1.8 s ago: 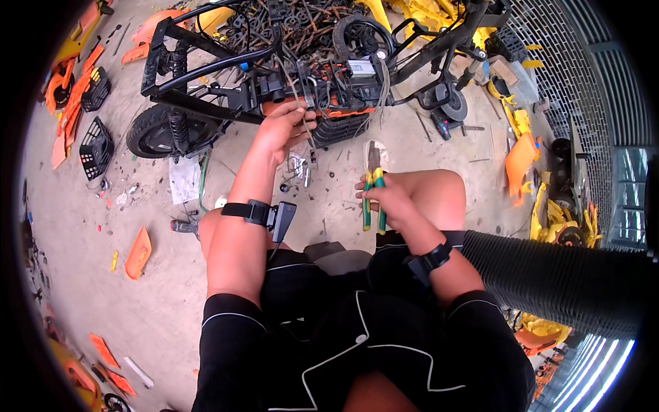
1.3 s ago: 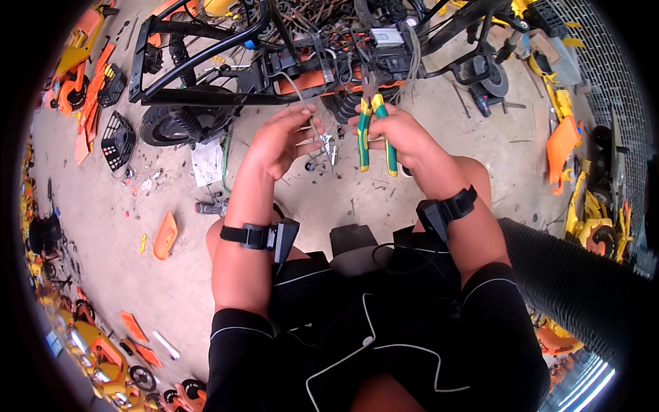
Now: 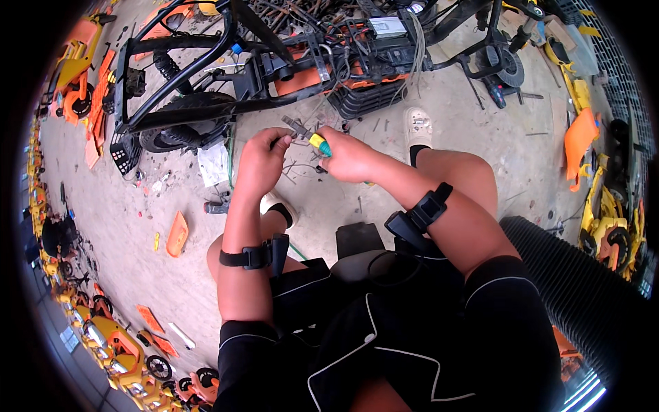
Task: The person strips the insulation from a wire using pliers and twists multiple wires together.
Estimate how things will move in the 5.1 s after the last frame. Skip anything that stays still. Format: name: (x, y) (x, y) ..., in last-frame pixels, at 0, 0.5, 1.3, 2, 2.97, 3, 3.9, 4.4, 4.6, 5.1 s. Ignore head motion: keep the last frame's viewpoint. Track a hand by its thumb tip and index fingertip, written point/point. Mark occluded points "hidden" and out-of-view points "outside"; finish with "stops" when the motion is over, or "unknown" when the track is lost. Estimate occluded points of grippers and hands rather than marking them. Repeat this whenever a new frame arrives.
pliers with green and yellow handles: (317, 141) (313, 142) (320, 146) (360, 92) (398, 73) (390, 76) (317, 127) (323, 118) (326, 117) (334, 114)
thin gray insulated wire: (293, 137) (291, 144) (287, 176) (331, 119) (376, 78) (368, 79) (288, 119) (288, 119) (290, 118) (297, 128)
left hand: (289, 139)/(287, 136) (282, 139)/(277, 106) (256, 108)/(280, 100) (323, 140)/(328, 137) (329, 27)/(317, 31) (335, 45)/(332, 52) (283, 118)/(288, 112) (290, 120)/(288, 110) (291, 121)/(290, 105) (295, 130)/(295, 112)
right hand: (325, 158)/(319, 137) (310, 162)/(311, 144) (321, 163)/(313, 151) (346, 95)/(339, 86) (376, 77)/(375, 69) (373, 79)/(372, 71) (315, 147)/(303, 133) (325, 137)/(315, 107) (329, 139)/(318, 101) (349, 130)/(330, 84)

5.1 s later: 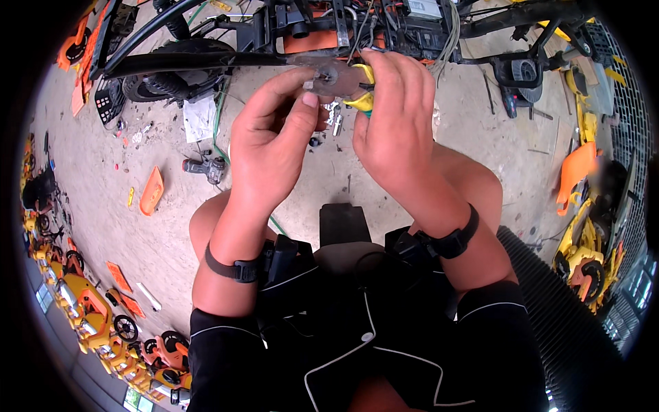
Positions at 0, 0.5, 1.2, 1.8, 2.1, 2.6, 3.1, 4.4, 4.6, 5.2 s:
pliers with green and yellow handles: (362, 88) (360, 93) (345, 95) (351, 101) (348, 101) (418, 60) (344, 105) (339, 107) stops
thin gray insulated wire: (314, 95) (311, 101) (298, 100) (305, 93) (306, 91) (290, 99) (307, 105) (299, 128) (299, 126) (305, 133)
left hand: (311, 97)/(314, 75) (310, 102)/(310, 83) (299, 106)/(301, 88) (306, 94)/(310, 83) (306, 92)/(307, 83) (291, 101)/(292, 91) (308, 103)/(308, 95) (293, 113)/(290, 101) (292, 113)/(288, 100) (297, 112)/(297, 99)
right hand: (373, 109)/(370, 50) (369, 102)/(370, 61) (353, 108)/(356, 71) (360, 118)/(358, 86) (354, 123)/(353, 92) (410, 84)/(403, 53) (352, 128)/(341, 79) (346, 112)/(345, 79) (343, 115)/(343, 84) (341, 120)/(348, 95)

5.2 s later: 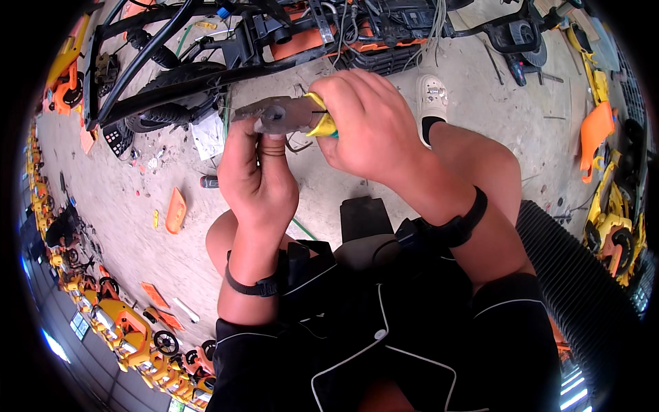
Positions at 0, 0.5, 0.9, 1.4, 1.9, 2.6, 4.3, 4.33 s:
pliers with green and yellow handles: (318, 115) (370, 75) (349, 92) (342, 92) (343, 97) (343, 100) (389, 82) (383, 85)
thin gray insulated wire: (287, 144) (280, 151) (286, 140) (295, 127) (293, 127) (290, 126) (286, 160) (287, 160)
left hand: (275, 126)/(273, 112) (275, 122)/(283, 118) (283, 115)/(293, 107) (288, 118)/(292, 105) (288, 117)/(289, 108) (287, 119)/(284, 113) (276, 127)/(294, 123) (278, 127)/(294, 122)
right hand: (325, 122)/(322, 98) (339, 82)/(342, 76) (360, 113)/(338, 66) (359, 96)/(327, 56) (358, 101)/(335, 67) (348, 101)/(342, 68) (356, 85)/(363, 84) (350, 95)/(361, 91)

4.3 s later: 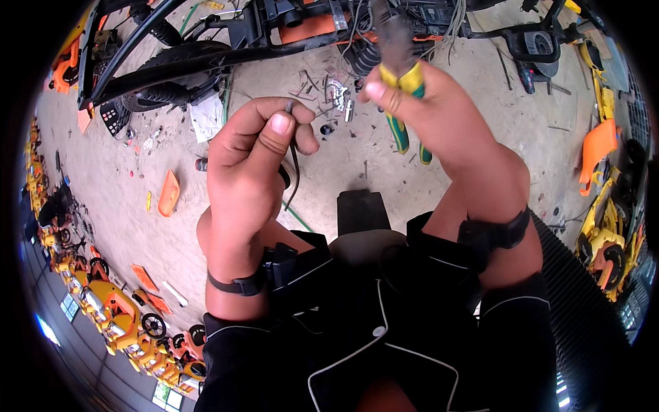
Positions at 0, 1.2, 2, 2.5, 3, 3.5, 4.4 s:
pliers with green and yellow handles: (403, 80) (392, 91) (390, 104) (405, 84) (362, 97) (368, 98) (364, 102)
thin gray insulated wire: (293, 152) (330, 113) (320, 162) (306, 144) (297, 134) (306, 140) (292, 124)
left hand: (286, 116)/(304, 111) (332, 114)/(326, 114) (326, 115)/(347, 130) (316, 105)/(330, 110) (299, 97)/(306, 85) (299, 113)/(300, 96) (290, 117)/(283, 105)
right hand: (367, 88)/(376, 83) (347, 104)/(344, 103) (350, 115)/(350, 106) (373, 80)/(377, 84) (354, 134)/(339, 106) (387, 124)/(374, 59) (390, 122)/(380, 55)

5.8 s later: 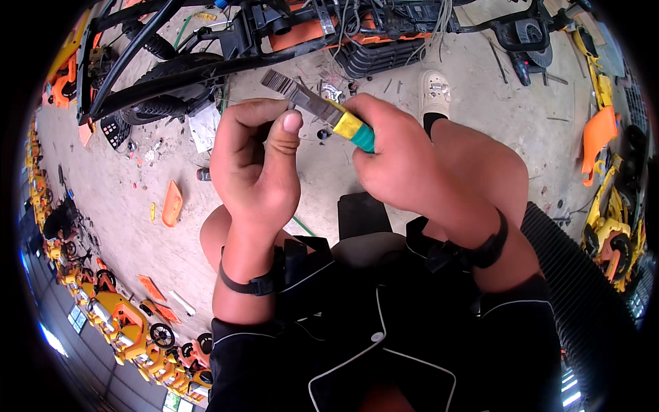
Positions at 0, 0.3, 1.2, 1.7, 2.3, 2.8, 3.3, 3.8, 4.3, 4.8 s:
pliers with green and yellow handles: (344, 124) (333, 124) (350, 96) (336, 108) (341, 107) (339, 109) (336, 114) stops
thin gray insulated wire: (289, 119) (285, 113) (272, 139) (272, 131) (282, 147) (276, 143) (268, 144) stops
left hand: (295, 119)/(283, 113) (288, 111)/(282, 111) (265, 119)/(272, 108) (268, 121)/(266, 108) (265, 123)/(273, 110) (263, 127)/(270, 112) (258, 126)/(269, 116) (260, 126)/(272, 117) (256, 129)/(265, 119) (253, 126)/(266, 116)
right hand: (360, 146)/(348, 116) (347, 155)/(325, 137) (365, 120)/(349, 74) (365, 131)/(344, 75) (372, 126)/(350, 66) (371, 118)/(349, 68) (366, 118)/(345, 70) stops

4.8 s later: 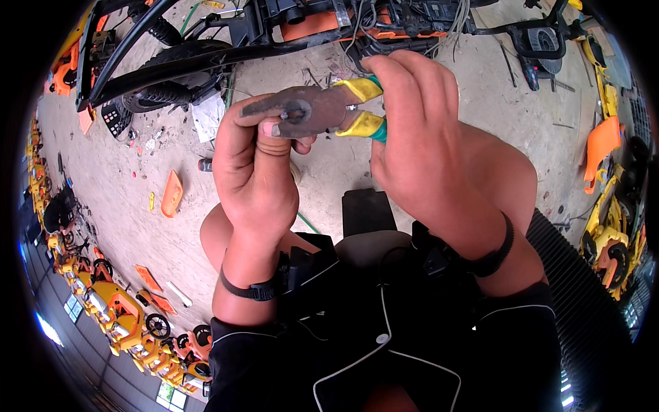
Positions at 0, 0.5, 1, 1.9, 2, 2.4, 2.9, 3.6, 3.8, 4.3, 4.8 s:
pliers with green and yellow handles: (358, 106) (358, 105) (362, 106) (383, 66) (382, 68) (363, 83) (393, 60) (360, 116) (360, 116) (366, 111) (361, 116)
thin gray insulated wire: (289, 135) (288, 140) (284, 143) (315, 119) (319, 119) (327, 111) (316, 112) (315, 101) stops
left hand: (273, 115)/(286, 105) (271, 117)/(288, 113) (272, 122)/(293, 118) (302, 107)/(324, 115) (307, 107)/(327, 115) (317, 101)/(336, 112) (311, 99)/(324, 101) (312, 102)/(315, 98) (316, 104)/(317, 102) (320, 101)/(320, 101) (318, 103)/(312, 107)
right hand: (386, 111)/(373, 62) (376, 100)/(369, 68) (380, 92)/(373, 73) (336, 111)/(337, 71) (336, 107)/(338, 70) (342, 99)/(343, 58) (372, 82)/(379, 67) (355, 147)/(349, 122) (357, 148)/(352, 119) (361, 134)/(360, 105) (356, 144)/(349, 129)

